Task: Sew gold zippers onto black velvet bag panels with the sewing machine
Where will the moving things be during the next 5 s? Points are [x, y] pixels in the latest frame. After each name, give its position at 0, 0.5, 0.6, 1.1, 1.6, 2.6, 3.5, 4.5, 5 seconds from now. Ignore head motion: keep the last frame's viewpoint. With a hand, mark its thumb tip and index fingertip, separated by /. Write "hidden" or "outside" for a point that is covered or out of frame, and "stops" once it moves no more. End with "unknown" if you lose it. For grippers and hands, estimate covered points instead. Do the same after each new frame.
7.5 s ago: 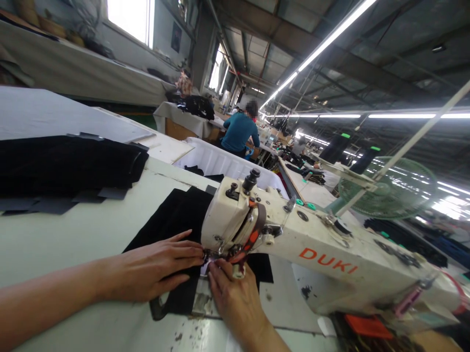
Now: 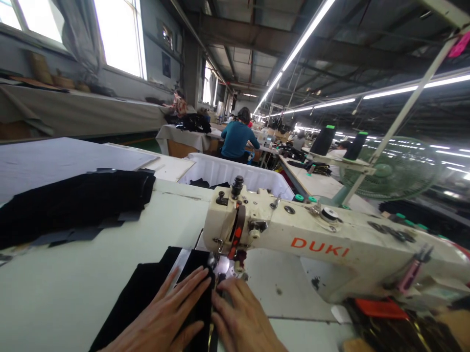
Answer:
black velvet panel with white label and gold stud: [154, 303] [156, 302] [158, 302] [158, 294] [162, 284] [165, 287] [140, 325] [143, 330] [149, 322]
gold zipper on black tape: [214, 318] [212, 320] [212, 323] [212, 321] [214, 311] [216, 314] [246, 314] outside [207, 336]
left hand: [199, 321]/[212, 281] [198, 319]/[214, 278] [196, 317]/[214, 279] [194, 321]/[215, 282] [199, 307]/[215, 273] [202, 297]/[218, 268] [170, 344]/[168, 351] outside outside
right hand: [213, 315]/[207, 298] [215, 313]/[207, 299] [216, 313]/[207, 299] [219, 299]/[213, 277] [223, 288]/[214, 274] [230, 286]/[214, 268] [269, 327]/[258, 348] outside [229, 304]/[208, 287]

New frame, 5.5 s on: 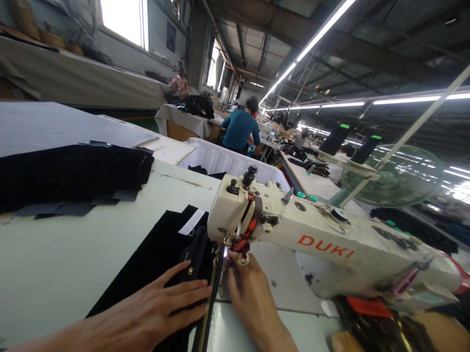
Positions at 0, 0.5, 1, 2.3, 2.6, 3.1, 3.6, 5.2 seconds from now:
black velvet panel with white label and gold stud: [154, 286] [162, 270] [159, 272] [159, 265] [168, 249] [176, 236] [180, 229] hidden
gold zipper on black tape: [211, 296] [210, 298] [209, 299] [211, 288] [214, 274] [215, 263] [216, 256] hidden
plain black velvet panel with gray strip: [73, 175] [73, 175] [73, 175] [73, 175] [73, 175] [73, 175] [73, 175] [64, 172]
right hand: [233, 272]/[223, 257] [229, 262]/[224, 258] [229, 255]/[228, 255] [227, 281]/[214, 269] [234, 280]/[218, 259] [224, 297]/[205, 280] [228, 291]/[214, 261] unknown

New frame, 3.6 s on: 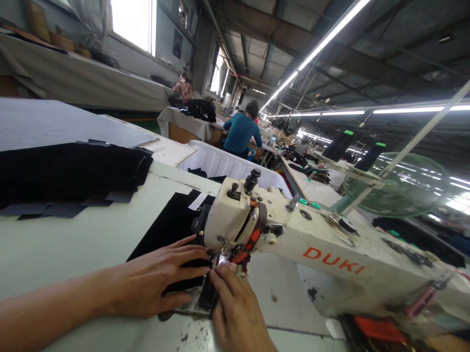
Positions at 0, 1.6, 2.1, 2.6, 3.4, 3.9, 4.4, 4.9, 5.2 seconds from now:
black velvet panel with white label and gold stud: [175, 235] hidden [240, 313] outside [250, 318] [252, 312] stops
gold zipper on black tape: [213, 266] hidden [197, 305] [194, 339] [201, 314] [203, 311] [204, 306] stops
plain black velvet panel with gray strip: [73, 173] [49, 169] [85, 238] [129, 322] [147, 306] [149, 297] [146, 299] stops
left hand: [186, 296]/[213, 272] [127, 182]/[124, 179] unknown

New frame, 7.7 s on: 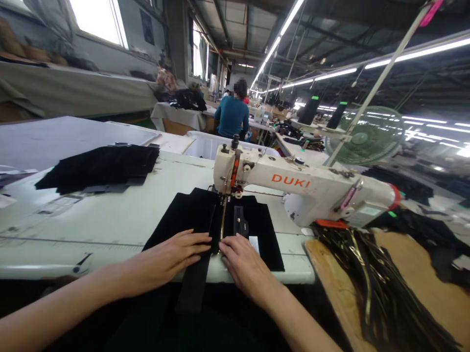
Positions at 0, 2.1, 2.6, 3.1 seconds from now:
black velvet panel with white label and gold stud: [254, 231] [249, 217] [250, 212] [251, 208]
gold zipper on black tape: [222, 221] [221, 213] [223, 204] [223, 202]
plain black velvet panel with gray strip: [185, 230] hidden [194, 203] [197, 197]
right hand: [226, 257]/[216, 246] [222, 227]/[219, 233] [224, 220]/[220, 219] [226, 212]/[221, 205]

